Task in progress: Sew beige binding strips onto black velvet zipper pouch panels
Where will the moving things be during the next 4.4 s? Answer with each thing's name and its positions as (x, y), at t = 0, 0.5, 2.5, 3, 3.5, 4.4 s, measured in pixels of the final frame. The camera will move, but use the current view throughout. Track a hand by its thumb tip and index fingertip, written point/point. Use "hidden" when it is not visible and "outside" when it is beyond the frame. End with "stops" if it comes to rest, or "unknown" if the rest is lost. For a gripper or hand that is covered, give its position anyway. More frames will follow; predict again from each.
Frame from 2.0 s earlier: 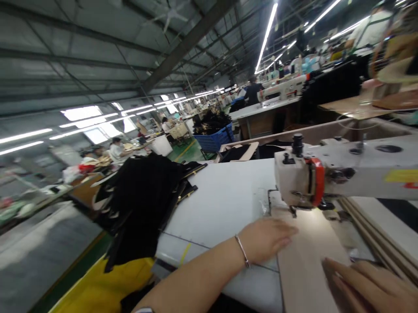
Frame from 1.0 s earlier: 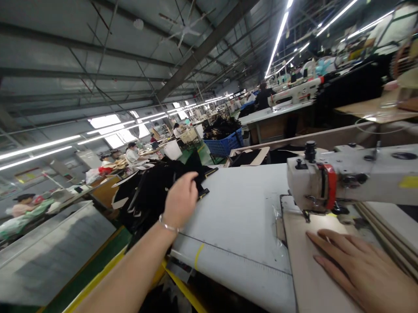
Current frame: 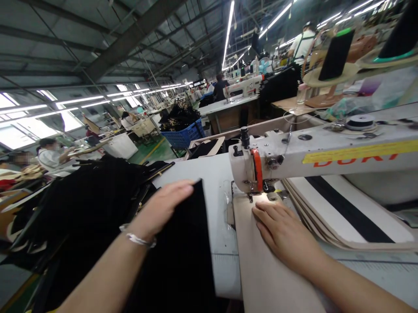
black velvet zipper panel: (180, 252) (238, 258) (235, 261) (235, 247) (227, 218) (223, 184)
beige fabric panel: (268, 261) (285, 260) hidden hidden (270, 226) (263, 201)
left hand: (191, 189)/(197, 189) (246, 204)/(248, 204) outside (257, 252)/(266, 230) (259, 272)/(271, 263) (248, 215)/(255, 215)

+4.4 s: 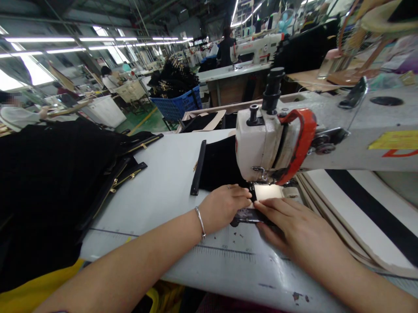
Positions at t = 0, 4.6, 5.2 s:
beige fabric panel: (369, 213) (263, 245) (260, 241)
left hand: (245, 206)/(254, 206) (257, 219)/(264, 202) (62, 193)/(58, 171)

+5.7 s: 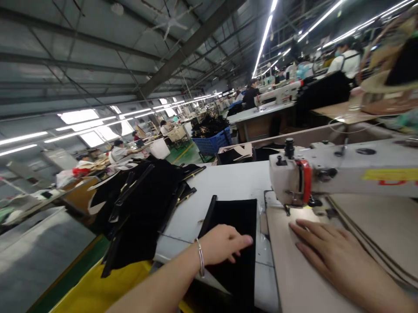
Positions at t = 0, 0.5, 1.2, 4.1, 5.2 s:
black velvet zipper panel: (232, 243) (255, 267) (275, 277) (264, 226) (258, 190)
beige fabric panel: (304, 265) (331, 293) (342, 300) hidden (304, 214)
left hand: (242, 231)/(244, 238) (261, 221)/(261, 219) (286, 217)/(288, 217) (303, 292)/(315, 286) (287, 226)/(295, 228)
right hand: (302, 251)/(292, 227) (308, 243)/(298, 228) (303, 243)/(294, 222) unknown

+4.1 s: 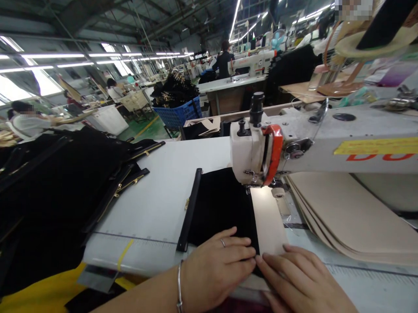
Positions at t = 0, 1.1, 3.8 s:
black velvet zipper panel: (219, 211) (217, 170) hidden
beige fabric panel: hidden (262, 197) (214, 128)
beige fabric panel: (353, 216) (353, 216) (343, 207)
left hand: (249, 278)/(261, 268) (243, 207)/(250, 207) (214, 219)/(222, 205)

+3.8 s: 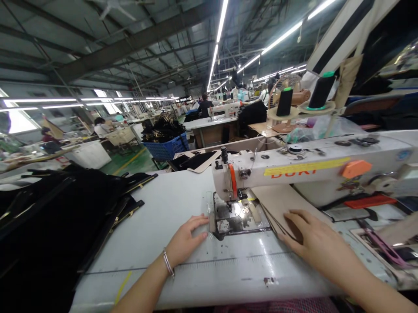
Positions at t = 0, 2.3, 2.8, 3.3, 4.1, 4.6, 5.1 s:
black velvet zipper panel: hidden hidden (79, 206) (154, 225) (172, 259) (219, 264) (220, 264)
beige fabric panel: (291, 209) (242, 252) hidden hidden (241, 258) (256, 256) (256, 255)
left hand: (207, 234)/(212, 222) (231, 230)/(237, 218) (124, 215)/(126, 206) (162, 217)/(166, 211) (191, 199)/(190, 206) (224, 210)/(225, 212) (228, 214)/(229, 214)
right hand: (285, 234)/(287, 217) (271, 267)/(262, 244) unknown

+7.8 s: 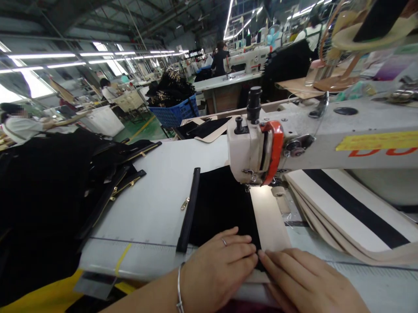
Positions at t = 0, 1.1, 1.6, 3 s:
black velvet zipper panel: (219, 211) (215, 168) (215, 162) (213, 157)
beige fabric panel: (269, 223) (261, 191) (260, 189) (257, 189)
left hand: (253, 277)/(265, 263) (240, 204)/(247, 203) (239, 190)/(245, 193) (237, 190)/(241, 181)
right hand: (278, 277)/(261, 258) (255, 220)/(250, 203) (252, 218)/(249, 199) (257, 221)/(250, 204)

